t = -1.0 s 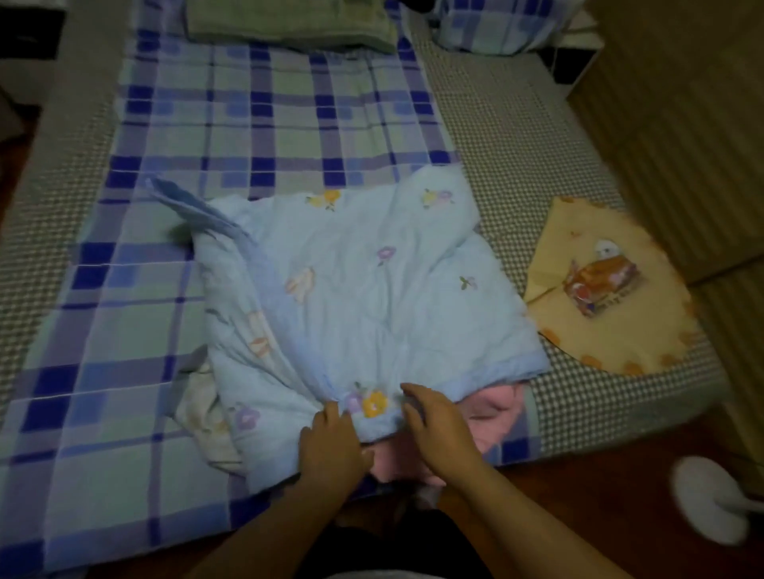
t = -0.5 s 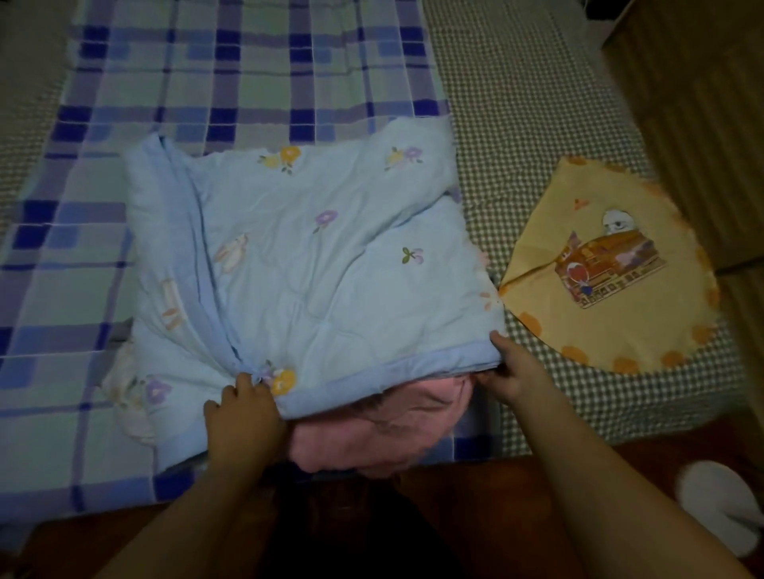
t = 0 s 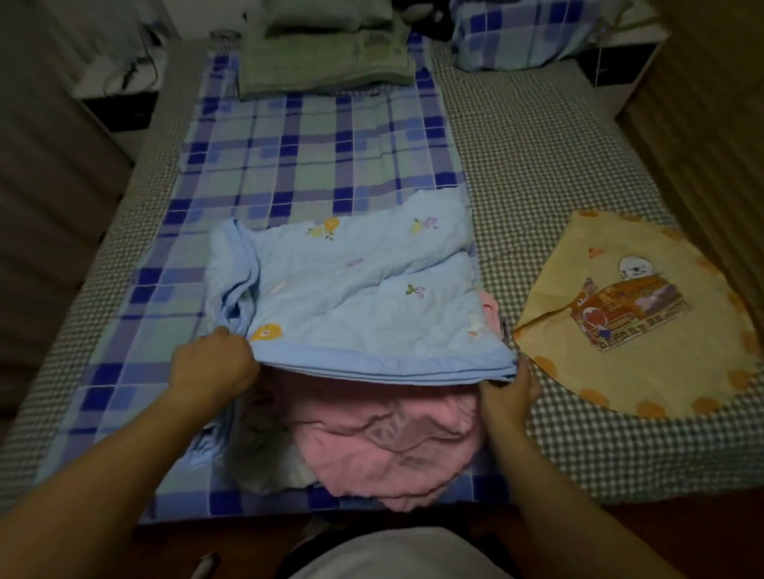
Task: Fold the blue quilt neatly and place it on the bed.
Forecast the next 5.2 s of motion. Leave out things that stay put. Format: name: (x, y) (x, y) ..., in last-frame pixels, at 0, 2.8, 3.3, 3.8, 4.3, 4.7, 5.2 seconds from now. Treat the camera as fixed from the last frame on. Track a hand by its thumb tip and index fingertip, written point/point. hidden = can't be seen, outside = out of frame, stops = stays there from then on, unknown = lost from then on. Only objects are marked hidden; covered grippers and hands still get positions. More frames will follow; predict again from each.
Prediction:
light blue embroidered quilt: (352, 298) (355, 338) (156, 374) (63, 360) (69, 365) (134, 351) (135, 345)
left hand: (238, 355)/(233, 354) (238, 432)/(222, 417) outside (9, 432)/(24, 411) (10, 387)/(37, 388) outside outside
right hand: (482, 375)/(508, 355) (525, 442)/(520, 441) (233, 221)/(230, 216) outside/(6, 409) (53, 442)/(50, 426) (227, 472)/(266, 444) (228, 417)/(295, 403)

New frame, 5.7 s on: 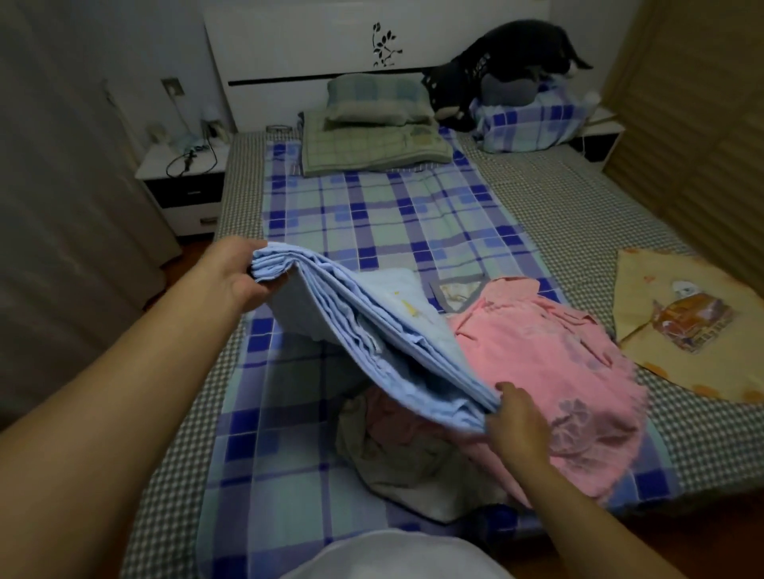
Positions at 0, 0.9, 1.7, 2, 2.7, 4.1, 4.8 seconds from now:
light blue embroidered quilt: (376, 328) (171, 162) (195, 230) (296, 407) (295, 396) (278, 366) (287, 373)
left hand: (261, 254)/(295, 254) outside outside/(2, 269) (199, 554)/(205, 555) (209, 477)/(207, 487) (239, 386)/(234, 385) (256, 372)/(246, 365)
right hand: (492, 413)/(506, 395) outside (377, 231)/(366, 214) (443, 483)/(434, 469) (281, 350)/(277, 344) (321, 303)/(316, 308) (330, 332)/(339, 326)

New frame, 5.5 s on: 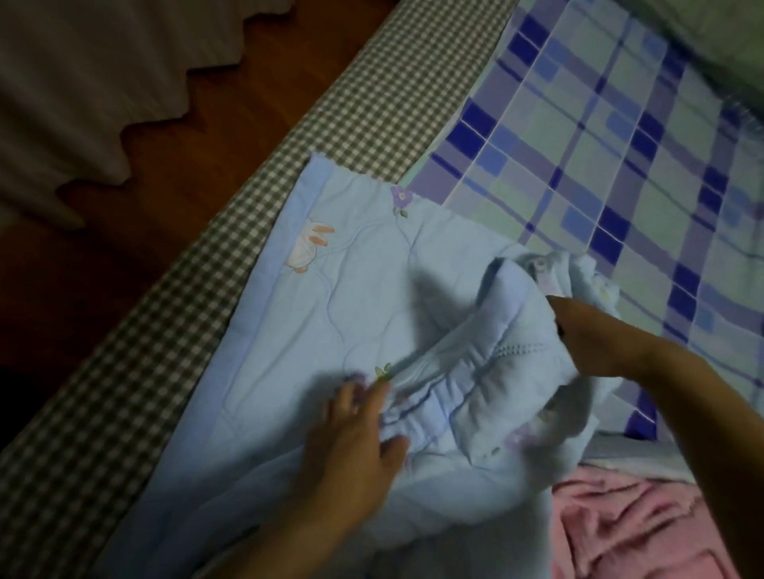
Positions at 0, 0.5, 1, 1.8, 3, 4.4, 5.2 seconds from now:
light blue embroidered quilt: (388, 382) (382, 372) (380, 362) (363, 385) (399, 407) (394, 375) (394, 375)
left hand: (412, 440)/(401, 396) (231, 308)/(231, 322) (281, 384)/(241, 350) (194, 435)/(196, 461) (260, 360)/(238, 371) (378, 255)/(377, 211) (405, 313)/(404, 269)
right hand: (524, 348)/(521, 323) (379, 200)/(398, 163) (377, 157)/(368, 154) (313, 215)/(327, 206) (415, 261)/(428, 222) (465, 250)/(497, 217) (500, 341)/(524, 310)

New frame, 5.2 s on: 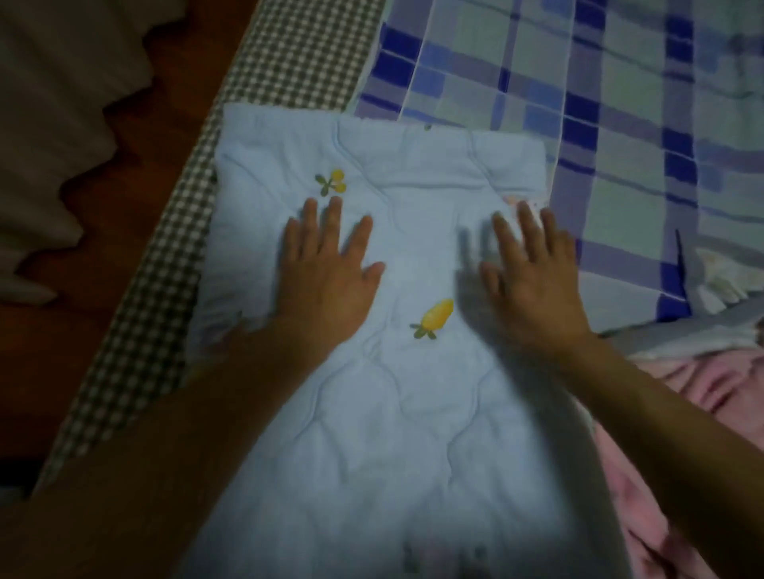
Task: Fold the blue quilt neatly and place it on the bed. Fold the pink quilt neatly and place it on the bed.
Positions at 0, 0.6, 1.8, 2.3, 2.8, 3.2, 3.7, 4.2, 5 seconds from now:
light blue embroidered quilt: (394, 352) (403, 417) (429, 439) (421, 213) (398, 231) (392, 242) (397, 226) (509, 250) (509, 250)
pink patterned quilt: (692, 442) (692, 442) (692, 442) (692, 442) (692, 442) (692, 442) (692, 442) (692, 442) (725, 475)
left hand: (377, 264)/(362, 219) outside/(169, 540) outside (341, 106)/(351, 17) (335, 203)/(313, 157) (317, 212)/(294, 174) (290, 310)/(299, 331) (396, 470)/(414, 484) outside
right hand: (487, 261)/(504, 220) (576, 524)/(570, 490) outside/(587, 538) (612, 188)/(601, 190) (559, 204)/(581, 207) (480, 189)/(508, 163) (533, 259)/(531, 279) (743, 458)/(721, 426) outside

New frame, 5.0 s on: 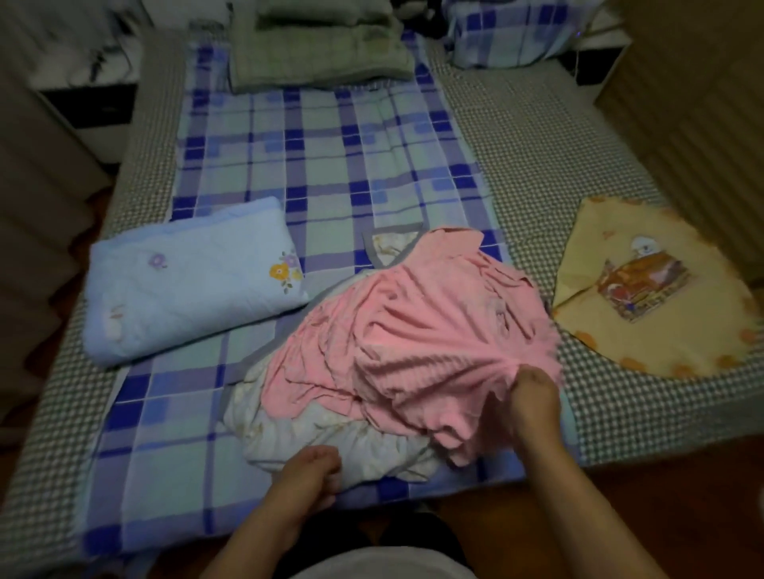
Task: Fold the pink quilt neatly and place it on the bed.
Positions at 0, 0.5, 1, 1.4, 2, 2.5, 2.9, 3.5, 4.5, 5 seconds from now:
pink patterned quilt: (424, 346) (482, 312) (541, 238) (507, 230) (463, 312) (442, 263) (464, 317) (372, 303) hidden hidden
left hand: (347, 462)/(341, 465) (537, 426)/(469, 317) (460, 102)/(453, 126) (444, 166)/(457, 194) outside (129, 61)/(152, 47) (651, 222)/(633, 108) outside unknown
right hand: (503, 374)/(508, 381) (733, 117)/(682, 112) unknown

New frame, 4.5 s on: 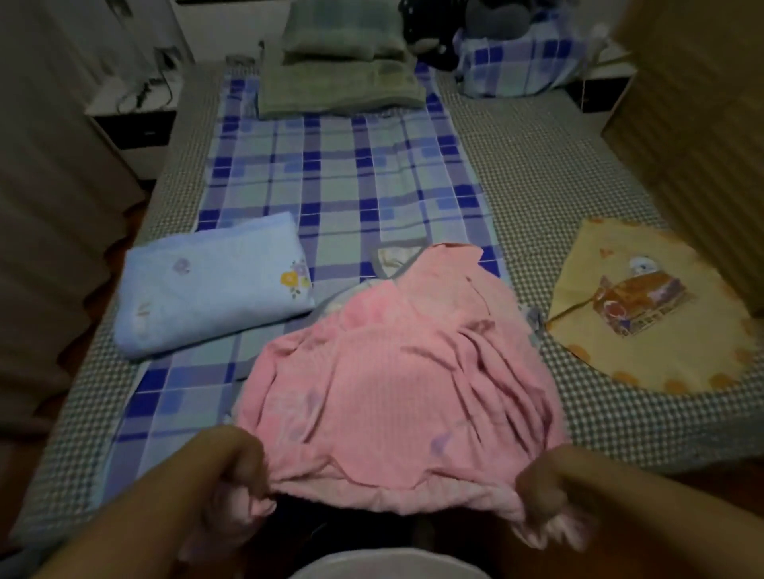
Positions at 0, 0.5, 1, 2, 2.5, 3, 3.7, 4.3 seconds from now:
pink patterned quilt: hidden hidden hidden (339, 363) (312, 352) (274, 358) (382, 294) (377, 295)

